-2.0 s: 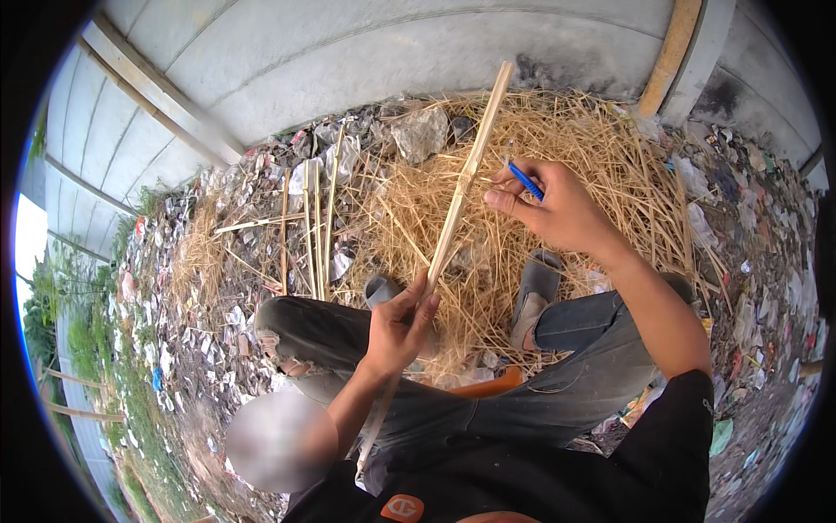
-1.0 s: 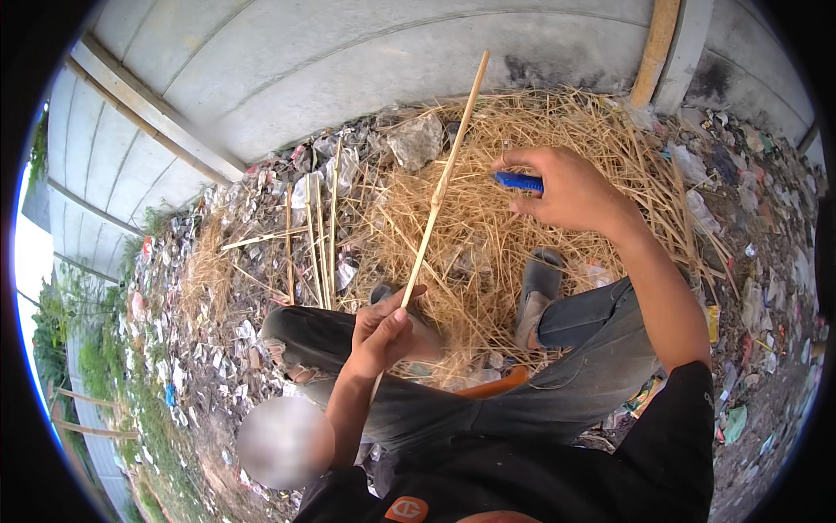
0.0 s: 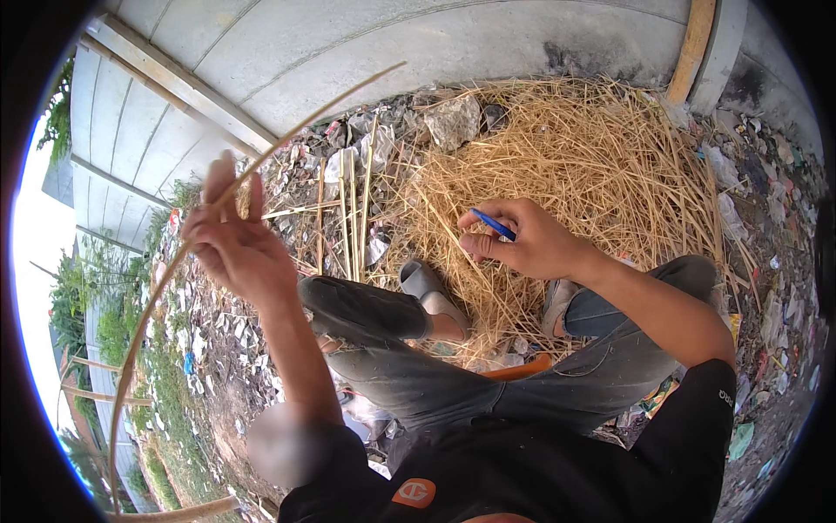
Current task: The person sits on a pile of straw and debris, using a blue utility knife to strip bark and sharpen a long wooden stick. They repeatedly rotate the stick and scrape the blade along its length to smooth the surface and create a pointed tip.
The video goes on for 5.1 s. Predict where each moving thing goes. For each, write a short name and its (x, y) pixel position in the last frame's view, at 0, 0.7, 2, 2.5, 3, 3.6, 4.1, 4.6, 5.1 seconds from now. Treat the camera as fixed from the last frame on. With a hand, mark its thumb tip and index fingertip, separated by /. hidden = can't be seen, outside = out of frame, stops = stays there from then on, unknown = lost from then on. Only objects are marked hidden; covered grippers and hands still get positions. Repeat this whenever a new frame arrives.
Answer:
long bamboo stick: (189, 243) (472, 203) (469, 194) (478, 192) (464, 193) (475, 199) (474, 192) (530, 208) (549, 253)
blue utility knife: (495, 225) (571, 156) (496, 207) (522, 191) (495, 220) (504, 221) (498, 235) (576, 126) (655, 116)
left hand: (194, 224)/(215, 200) (506, 323)/(516, 297) (484, 268)/(490, 269) (469, 284)/(483, 270) (474, 289)/(483, 276) (467, 297)/(472, 281) (471, 281)/(457, 254) (484, 342)/(478, 309) (418, 419)/(418, 392)
right hand: (470, 242)/(472, 233) (543, 130)/(541, 144) (509, 199)/(523, 201) (532, 200)/(541, 203) (509, 203)/(519, 214) (518, 225)/(525, 226) (504, 229)/(514, 235) (588, 132)/(590, 143) (649, 121)/(655, 126)

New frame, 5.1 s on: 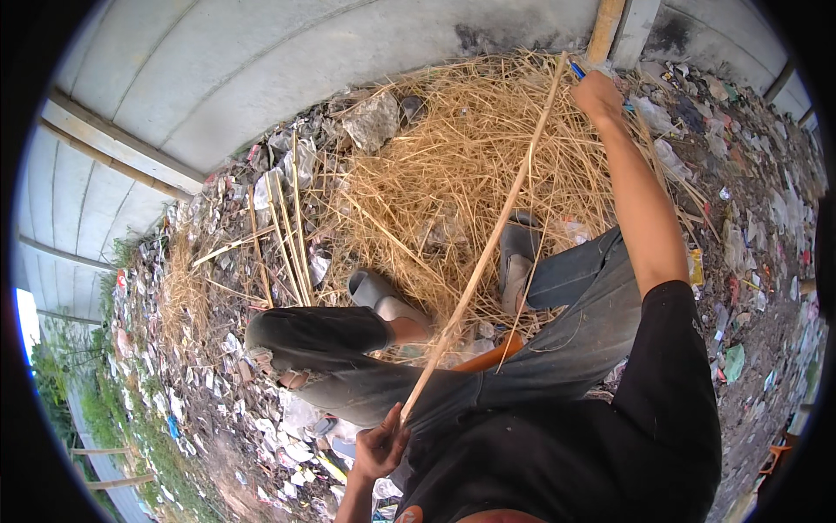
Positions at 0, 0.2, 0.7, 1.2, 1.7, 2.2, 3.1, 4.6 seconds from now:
long bamboo stick: (496, 233) (430, 206) (420, 204) (396, 195) (395, 196) (499, 206) (464, 209) (385, 218)
blue utility knife: (585, 78) (552, 60) (441, 163) (432, 244) (427, 222) (542, 105) (574, 86) (545, 67)
left hand: (406, 428)/(397, 401) (402, 404)/(396, 379) (415, 345)/(416, 316) (405, 300)/(406, 271) (419, 289)/(413, 265) (460, 381)/(450, 353) (390, 423)/(405, 401) (383, 398)/(396, 368)
right hand: (579, 84)/(586, 89) (531, 71)/(550, 87) (409, 182)/(453, 199) (436, 254)/(443, 248) (433, 209)/(442, 215) (546, 102)/(546, 111) (551, 80)/(559, 86) (522, 68)/(535, 71)

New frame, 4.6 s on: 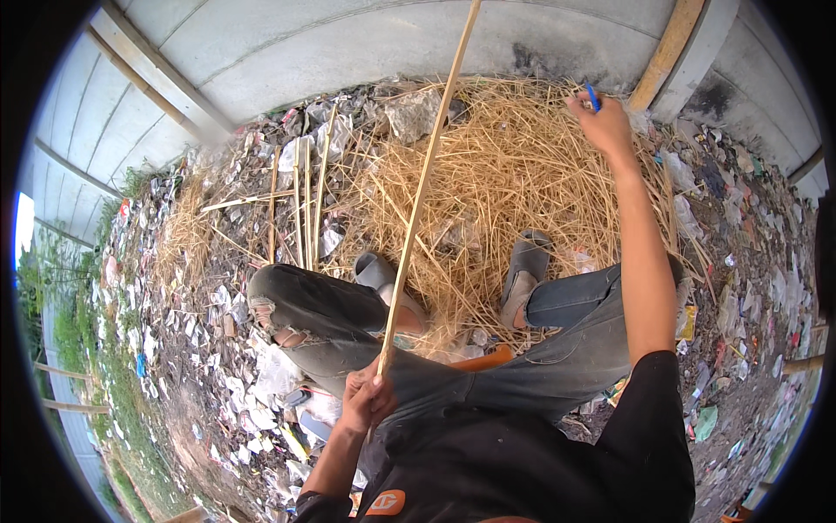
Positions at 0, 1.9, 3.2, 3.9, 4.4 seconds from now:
long bamboo stick: (419, 203) (426, 172) (518, 220) (501, 215) (492, 204)
blue utility knife: (594, 101) (445, 232) (576, 145) (585, 133) (595, 102)
left hand: (378, 377)/(395, 350) (419, 259)/(424, 232) (436, 395)/(434, 362) (394, 400)/(400, 367) (376, 383)/(378, 350)
right hand: (575, 97)/(584, 103) (451, 233)/(459, 232) (578, 142)/(576, 151) (566, 128)/(573, 132) (567, 89)/(570, 98)

